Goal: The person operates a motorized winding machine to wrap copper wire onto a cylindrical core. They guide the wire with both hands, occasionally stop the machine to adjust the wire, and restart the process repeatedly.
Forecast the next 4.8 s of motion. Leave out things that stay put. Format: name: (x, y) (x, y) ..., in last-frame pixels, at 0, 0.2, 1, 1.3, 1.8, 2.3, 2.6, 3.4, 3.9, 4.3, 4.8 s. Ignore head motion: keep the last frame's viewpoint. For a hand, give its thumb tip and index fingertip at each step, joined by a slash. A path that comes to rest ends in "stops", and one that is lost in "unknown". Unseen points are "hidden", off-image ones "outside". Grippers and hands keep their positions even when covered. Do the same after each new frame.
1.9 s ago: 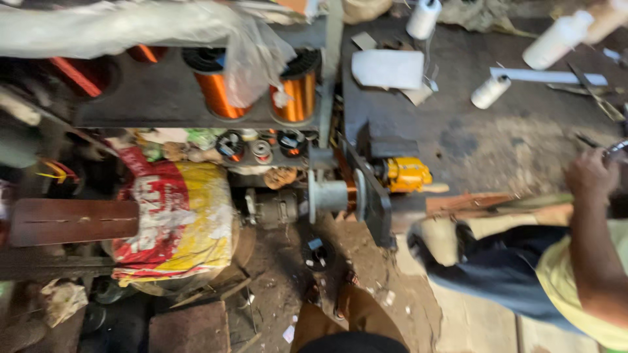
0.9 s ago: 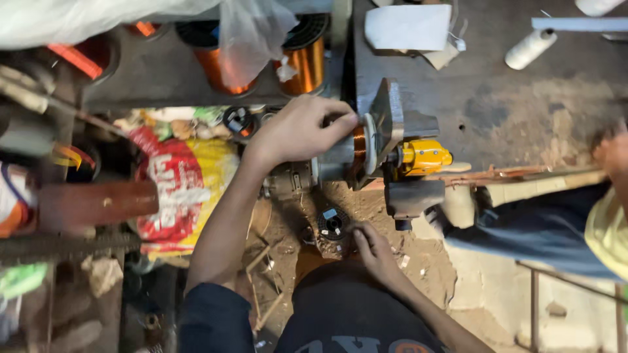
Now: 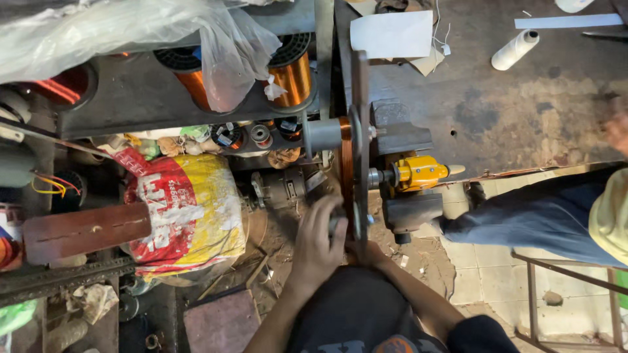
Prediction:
winding arm with two bobbins and copper coil: (359, 162) (370, 192) (373, 205) (362, 181) (341, 183) (320, 167) (327, 171) (372, 180) (388, 150) (408, 182) (383, 177)
white tying thread: (437, 24) (437, 24) (437, 24) (437, 24) (437, 24) (437, 24) (437, 24) hidden hidden hidden (453, 126)
left hand: (343, 220)/(335, 200) (342, 212)/(338, 195) (309, 179)/(323, 178) (348, 210)/(352, 217) (329, 204)/(334, 204) (312, 201)/(317, 203) (318, 210)/(323, 213) (374, 232)/(369, 232) (375, 182)/(379, 178) (389, 218)/(392, 209) (374, 213)/(369, 199)
right hand: (341, 257)/(341, 254) (343, 257)/(345, 252) (363, 256)/(360, 256) (351, 252)/(353, 253) (350, 257)/(347, 250) (443, 249)/(447, 242) (480, 99)/(478, 90) (298, 40)/(290, 34) (349, 43)/(341, 37) unknown

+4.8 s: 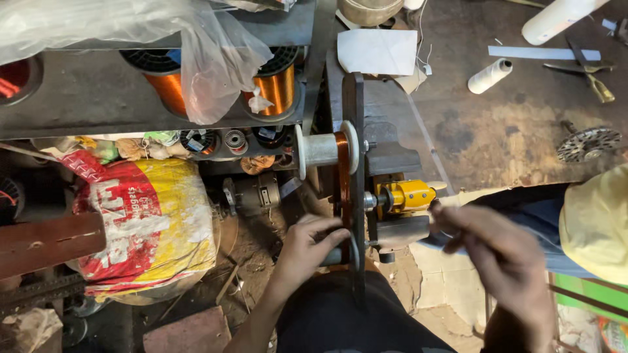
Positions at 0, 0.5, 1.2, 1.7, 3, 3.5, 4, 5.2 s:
winding arm with two bobbins and copper coil: (355, 194) (323, 202) (328, 199) (331, 188) (338, 192) stops
white tying thread: (430, 147) (350, 263) (324, 269) (323, 195) (323, 220) (321, 226) (319, 226) (369, 181)
left hand: (345, 232)/(340, 215) (356, 276)/(356, 255) (323, 265)/(320, 256) (330, 221)/(309, 187) (328, 221)/(328, 207) (328, 222)/(323, 214) (315, 226)/(314, 216) (329, 226)/(323, 214)
right hand: (470, 231)/(451, 208) (394, 238)/(379, 213) (364, 259)/(357, 242) (361, 218)/(360, 205) (344, 223)/(341, 209) (343, 221)/(341, 208) (345, 229)/(337, 212) (343, 222)/(337, 209)

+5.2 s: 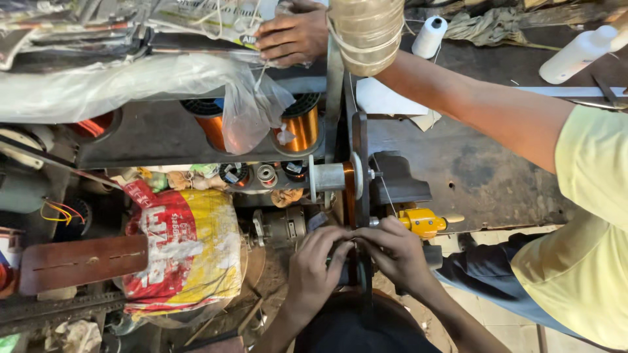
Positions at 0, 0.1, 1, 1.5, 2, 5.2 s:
white tying thread: (386, 196) (383, 196) (378, 193) (380, 198) (354, 238) hidden
left hand: (349, 244)/(344, 233) (349, 244)/(347, 230) (354, 235)/(344, 222) (350, 246)/(347, 232) (342, 231)/(334, 227) unknown
right hand: (362, 244)/(357, 230) (362, 242)/(358, 231) (361, 238)/(359, 228) (363, 239)/(360, 235) (371, 251)/(367, 241) outside

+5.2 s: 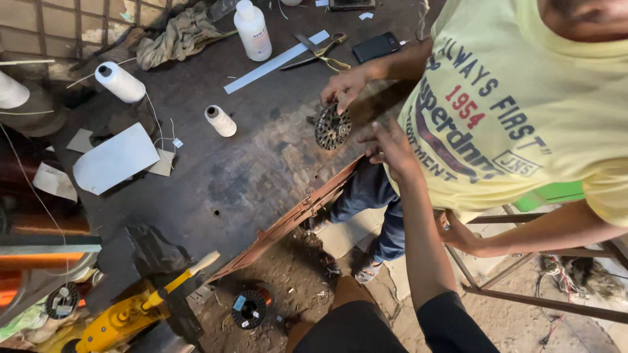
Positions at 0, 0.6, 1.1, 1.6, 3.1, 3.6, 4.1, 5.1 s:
winding arm with two bobbins and copper coil: (124, 304) (124, 304) (124, 304) (96, 341) hidden hidden (144, 333) (144, 333)
white tying thread: hidden outside (108, 333) (124, 310) hidden hidden (116, 303) outside
black-handled scissors: hidden hidden hidden hidden hidden (476, 100) (358, 134) outside
right hand: (376, 124)/(384, 110) (355, 230)/(348, 231) outside outside (348, 182)/(353, 173) (367, 147)/(388, 126) (367, 149)/(367, 135) outside

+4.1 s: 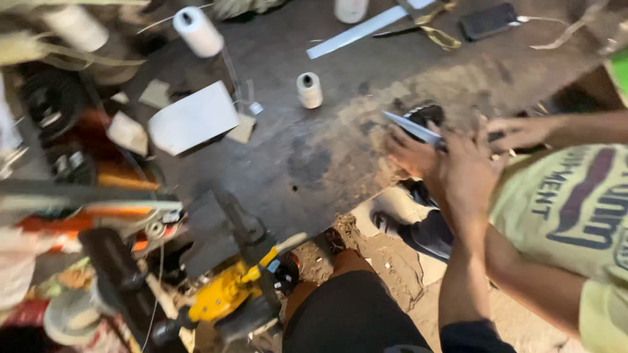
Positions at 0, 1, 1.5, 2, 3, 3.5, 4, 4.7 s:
winding arm with two bobbins and copper coil: (132, 294) (132, 294) (132, 294) (132, 294) (132, 294) (132, 294) (185, 318) (172, 344)
white tying thread: (157, 299) outside outside outside (289, 173) (209, 252) (144, 299) (144, 299)
black-handled scissors: (440, 140) outside outside outside (326, 188) (275, 219) (275, 238) (275, 238)
left hand: (168, 341)/(159, 334) outside outside outside (365, 221)/(361, 208) (311, 347)/(311, 337) outside outside
right hand: (444, 157)/(446, 141) outside outside outside (347, 203)/(340, 172) (313, 211)/(309, 201) outside/(253, 340) outside

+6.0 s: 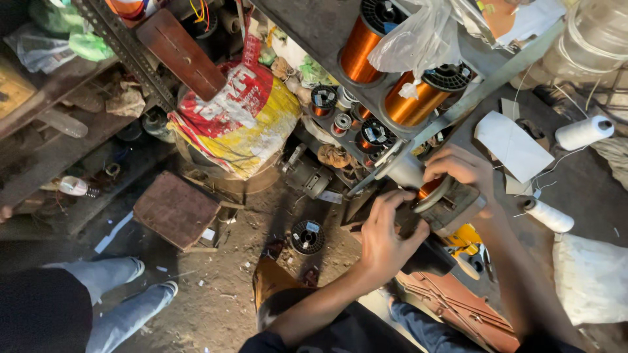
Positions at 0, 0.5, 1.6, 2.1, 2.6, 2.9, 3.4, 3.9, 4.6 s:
winding arm with two bobbins and copper coil: (432, 201) (423, 209) (480, 159) (483, 148) (483, 147) (484, 156) (486, 156) (455, 166) (445, 182)
left hand: (424, 223)/(407, 195) (420, 232)/(404, 199) (465, 179)/(458, 143) (485, 163)/(467, 136) (481, 168)/(464, 138) (485, 174)/(467, 145) (486, 178)/(466, 148) (401, 168)/(396, 152) (366, 224)/(371, 225)
right hand: (488, 216)/(430, 176) (433, 241)/(417, 192) (510, 176)/(501, 168) (576, 124)/(479, 119) (555, 134)/(474, 128) (503, 158)/(478, 137) (522, 158)/(477, 140) (488, 169)/(488, 159) (378, 239)/(396, 229)

